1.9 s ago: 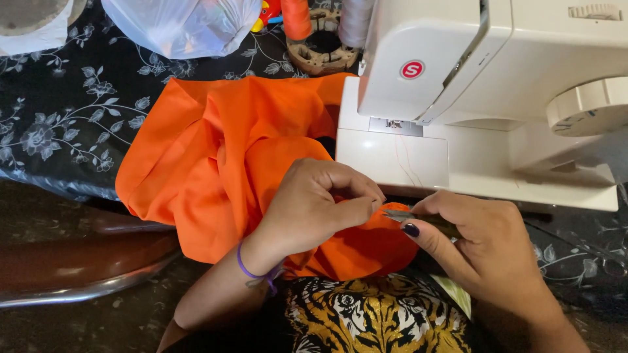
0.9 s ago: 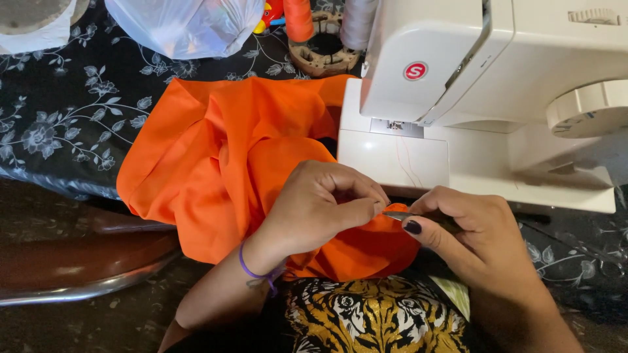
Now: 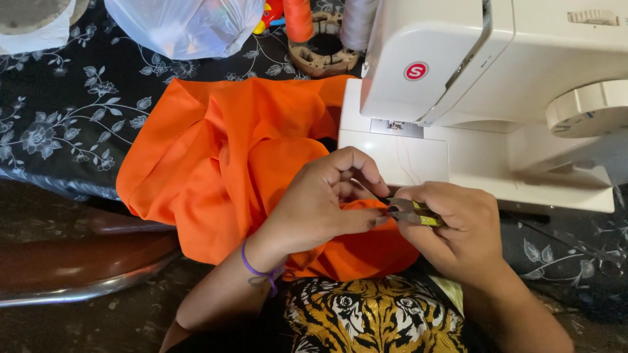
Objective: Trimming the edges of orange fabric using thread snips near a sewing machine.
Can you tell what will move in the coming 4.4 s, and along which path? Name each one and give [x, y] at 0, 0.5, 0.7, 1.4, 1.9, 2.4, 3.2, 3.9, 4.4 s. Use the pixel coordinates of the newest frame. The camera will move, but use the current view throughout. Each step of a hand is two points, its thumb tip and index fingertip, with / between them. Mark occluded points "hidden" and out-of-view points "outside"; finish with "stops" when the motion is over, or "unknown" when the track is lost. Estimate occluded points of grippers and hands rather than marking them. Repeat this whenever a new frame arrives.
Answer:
yellow-handled thread snips: [416, 213] [419, 204] [423, 199] [417, 205] [424, 200] [423, 213] [428, 209] [413, 199] [420, 218]
left hand: [387, 220]/[378, 188] [379, 221]/[377, 197] [379, 200]/[382, 189] [375, 208]/[389, 192] [376, 197]/[381, 187] [372, 197]/[379, 187] [373, 202]/[380, 191] [374, 214]/[381, 187] [373, 206]/[376, 189]
right hand: [402, 212]/[396, 205] [408, 203]/[400, 204] [413, 201]/[405, 205] [406, 202]/[397, 199] [402, 207]/[411, 195] [411, 217]/[409, 210] [419, 219]/[418, 208] [410, 199]/[401, 188] [412, 226]/[408, 207]

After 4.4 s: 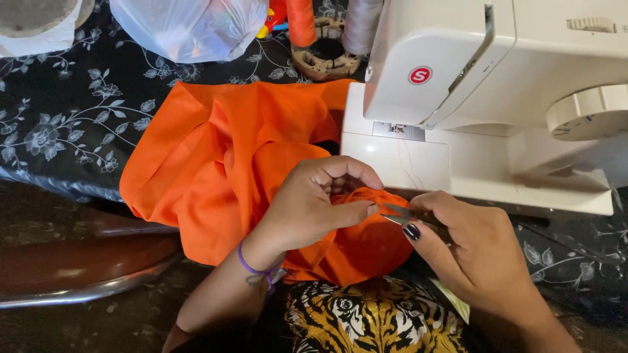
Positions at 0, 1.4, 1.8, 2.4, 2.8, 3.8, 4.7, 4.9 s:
yellow-handled thread snips: [422, 220] [416, 212] [433, 217] [409, 199] [413, 202] [430, 236] [407, 240] [400, 234]
left hand: [375, 207]/[378, 190] [379, 211]/[381, 199] [376, 212]/[382, 193] [377, 219]/[384, 192] [371, 188]/[383, 188] [368, 203]/[377, 209] [375, 223]/[390, 187] [371, 223]/[389, 190]
right hand: [415, 227]/[410, 208] [408, 216]/[404, 209] [405, 224]/[414, 205] [409, 202]/[401, 191] [407, 203]/[400, 199] [405, 224]/[412, 217] [392, 213]/[387, 209] [387, 211]/[387, 208]

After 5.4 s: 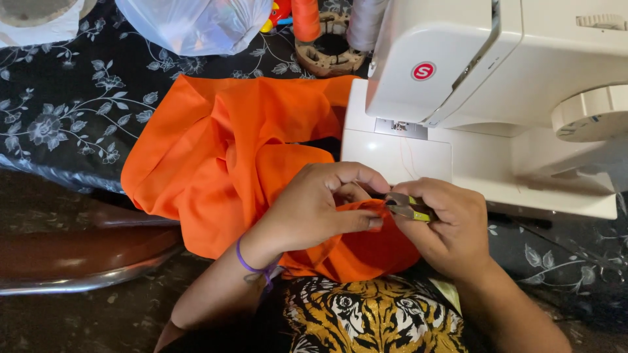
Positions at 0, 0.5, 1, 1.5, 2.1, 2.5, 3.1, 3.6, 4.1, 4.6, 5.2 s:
orange fabric: [257, 175] [257, 174] [258, 174] [257, 175] [255, 175] [255, 176] [254, 177] [254, 178] [254, 179] [249, 180] [251, 189]
yellow-handled thread snips: [411, 209] [429, 221] [421, 216] [421, 217] [418, 216] [415, 217] [420, 210] [414, 216] [444, 216] [421, 218] [418, 214]
left hand: [378, 222]/[389, 193] [378, 214]/[384, 195] [382, 224]/[388, 200] [379, 223]/[387, 202] [380, 224]/[388, 204] [379, 226]/[389, 204] [379, 227]/[391, 198] [381, 228]/[392, 199] [372, 220]/[389, 195] [341, 212]/[336, 225] [364, 213]/[340, 199]
right hand: [393, 203]/[391, 197] [419, 227]/[416, 211] [410, 220]/[408, 208] [409, 225]/[411, 210] [402, 222]/[401, 209] [402, 225]/[399, 207] [408, 214]/[402, 202] [398, 225]/[403, 204] [412, 237]/[430, 207] [404, 215]/[405, 214] [389, 214]/[383, 217]

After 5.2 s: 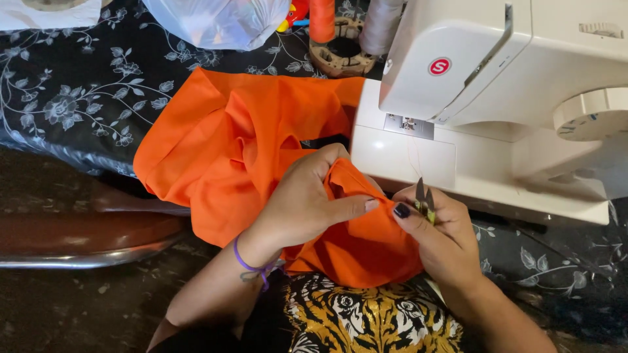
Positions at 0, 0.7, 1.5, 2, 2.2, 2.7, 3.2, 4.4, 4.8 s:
yellow-handled thread snips: [424, 205] [426, 199] [406, 205] [407, 203] [406, 202] [408, 201] stops
left hand: [374, 198]/[352, 185] [377, 190]/[363, 170] [378, 192]/[352, 179] [382, 190]/[367, 172] [381, 189]/[365, 170] [388, 186]/[371, 169] [386, 188]/[373, 163] [385, 189]/[371, 162] [382, 188]/[364, 164]
right hand: [395, 203]/[390, 207] [437, 208]/[426, 195] [412, 211]/[406, 209] [411, 207]/[406, 205] [410, 207]/[408, 203] [413, 202]/[406, 209] [414, 200]/[406, 214] [413, 196]/[403, 211] [416, 197]/[407, 207]

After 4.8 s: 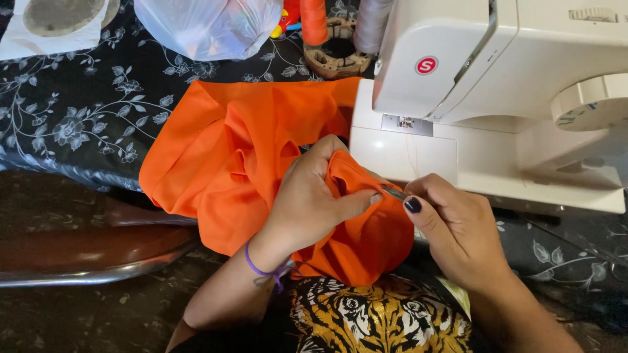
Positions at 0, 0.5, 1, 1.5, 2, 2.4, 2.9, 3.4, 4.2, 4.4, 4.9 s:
yellow-handled thread snips: [409, 200] [408, 198] [408, 196] [436, 180] [414, 199] [410, 197] [410, 197] [410, 196] stops
right hand: [413, 200]/[406, 209] [411, 200]/[405, 201] [411, 199]/[408, 198] [443, 183]/[437, 187] [419, 205]/[413, 198] [414, 204]/[408, 198] [413, 206]/[412, 191] [413, 202]/[409, 197] [415, 200]/[408, 194] [420, 197]/[407, 195] [416, 201]/[408, 193]

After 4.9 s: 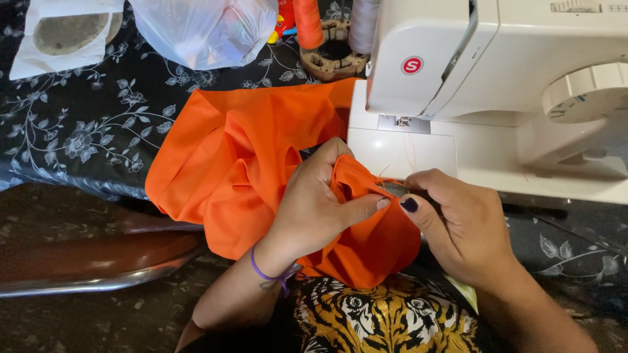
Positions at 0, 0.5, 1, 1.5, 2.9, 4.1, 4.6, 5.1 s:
left hand: [383, 198]/[358, 178] [383, 198]/[364, 173] [382, 198]/[361, 174] [382, 199]/[363, 174] [385, 204]/[364, 180] [387, 206]/[379, 174] [388, 208]/[380, 177] [389, 210]/[374, 184]

